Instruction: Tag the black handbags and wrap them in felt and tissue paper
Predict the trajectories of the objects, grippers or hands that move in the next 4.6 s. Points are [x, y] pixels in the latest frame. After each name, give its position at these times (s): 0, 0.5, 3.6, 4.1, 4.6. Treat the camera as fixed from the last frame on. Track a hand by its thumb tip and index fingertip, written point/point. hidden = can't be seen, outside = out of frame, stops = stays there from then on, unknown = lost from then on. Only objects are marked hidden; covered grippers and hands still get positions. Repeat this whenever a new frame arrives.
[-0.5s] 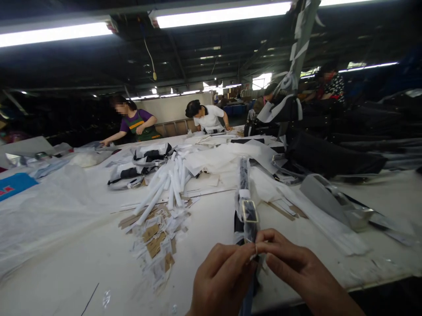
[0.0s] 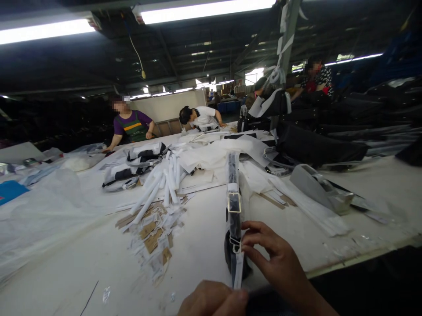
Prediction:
black handbag with buckled strap: [237, 229] [239, 238] [145, 155] stops
paper hang tag with string: [239, 268] [261, 272] hidden hidden hidden
black handbag with gold clasp: [318, 147] [318, 147] hidden [262, 221] [237, 238]
right hand: [242, 244]/[242, 249] [263, 231]/[258, 227] unknown

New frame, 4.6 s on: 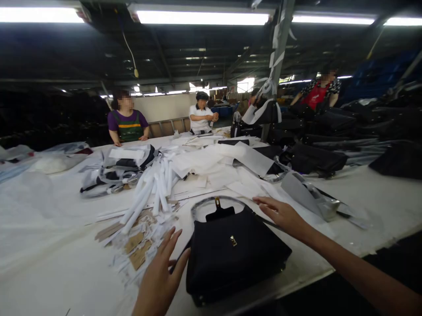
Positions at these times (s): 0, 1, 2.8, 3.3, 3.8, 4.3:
large white felt sheet: [251, 159] [251, 159] [251, 159] [245, 154] [239, 183] [209, 210]
left hand: [193, 255]/[185, 231] [214, 284]/[235, 264] unknown
right hand: [258, 210]/[252, 203] [258, 264]/[240, 248] unknown

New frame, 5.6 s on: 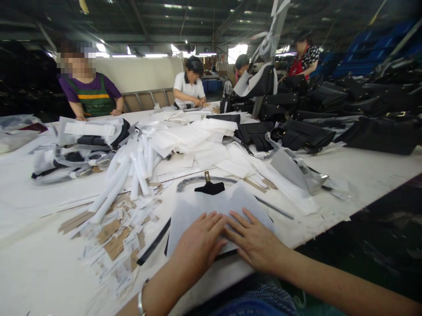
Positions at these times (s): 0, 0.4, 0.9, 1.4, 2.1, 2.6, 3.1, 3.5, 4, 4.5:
large white felt sheet: [219, 215] [214, 221] [215, 223] [216, 221] [215, 215] [211, 203] [212, 202] [213, 207] [215, 216] [225, 223]
left hand: [224, 245]/[229, 226] [219, 243]/[217, 222] [219, 243]/[216, 225] [220, 243]/[218, 224] [211, 241]/[216, 228] [202, 213]/[200, 203] [203, 199]/[203, 200] [203, 202]/[204, 205] [216, 236]/[215, 212] [217, 244]/[218, 215]
right hand: [237, 249]/[218, 227] [231, 231]/[219, 220] [231, 231]/[220, 228] [238, 231]/[219, 226] [236, 235]/[222, 220] [228, 209]/[220, 190] [227, 193]/[221, 195] [226, 196]/[220, 200] [227, 224]/[218, 203] [213, 188]/[210, 178]

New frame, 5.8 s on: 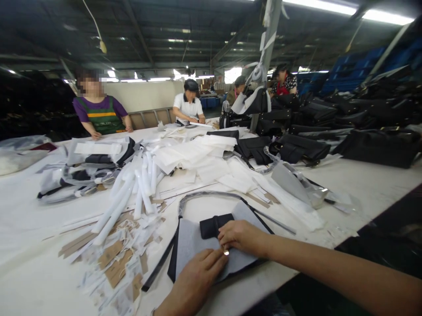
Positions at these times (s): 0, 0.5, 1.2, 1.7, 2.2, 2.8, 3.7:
folded white foam sheet: hidden hidden hidden [241, 172] [211, 222] [207, 243] [213, 252]
left hand: [214, 265]/[229, 255] [212, 263]/[227, 253] [212, 266]/[228, 253] [211, 270]/[228, 254] [211, 270]/[228, 253] [212, 270]/[228, 252] [225, 280]/[232, 256]
right hand: [222, 245]/[219, 250] [219, 244]/[221, 246] [221, 220]/[219, 221] [239, 189]/[238, 183] [236, 211]/[222, 205] [234, 238]/[213, 232] [236, 262]/[220, 244]

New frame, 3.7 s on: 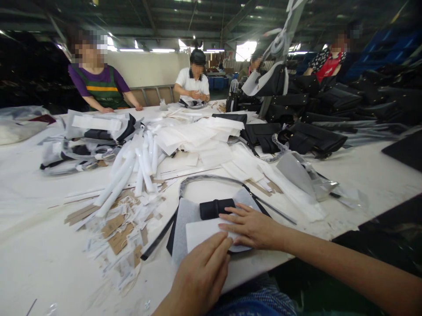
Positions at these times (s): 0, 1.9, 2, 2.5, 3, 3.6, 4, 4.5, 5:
black handbag with gold clasp: [219, 226] [219, 226] [219, 226] [219, 226] [219, 226] [219, 226] [219, 229] [210, 224] [207, 218]
folded white foam sheet: [211, 233] [222, 227] [222, 227] [222, 227] [222, 227] [222, 227] [219, 229] [205, 227] [199, 223]
white foam tube: hidden [215, 273] [251, 288] hidden hidden hidden hidden [252, 228] [238, 218]
right hand: [233, 244]/[219, 226] [270, 222]/[253, 216] [298, 243]/[276, 237] [270, 252]/[254, 245] [257, 240]/[243, 230] [281, 236]/[276, 221] [276, 236]/[262, 223] [278, 218]/[264, 215] [289, 196]/[292, 192]

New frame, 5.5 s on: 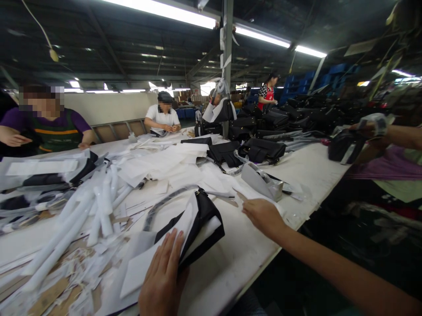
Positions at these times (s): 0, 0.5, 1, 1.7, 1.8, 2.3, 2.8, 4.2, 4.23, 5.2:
black handbag with gold clasp: [171, 246] [173, 248] [182, 247] [191, 252] stops
folded white foam sheet: [160, 253] [159, 251] [179, 246] [191, 257] stops
small white tissue piece: hidden hidden hidden [202, 191] [203, 191] [205, 206] [202, 222] [197, 203] stops
left hand: [177, 261]/[181, 235] [177, 259]/[180, 234] [192, 259]/[201, 238] [208, 269]/[213, 250] [208, 269]/[213, 250] [208, 269]/[211, 249] [208, 270]/[211, 251] [208, 258]/[211, 244] stops
right hand: [245, 214]/[247, 215] [209, 254]/[204, 227] unknown

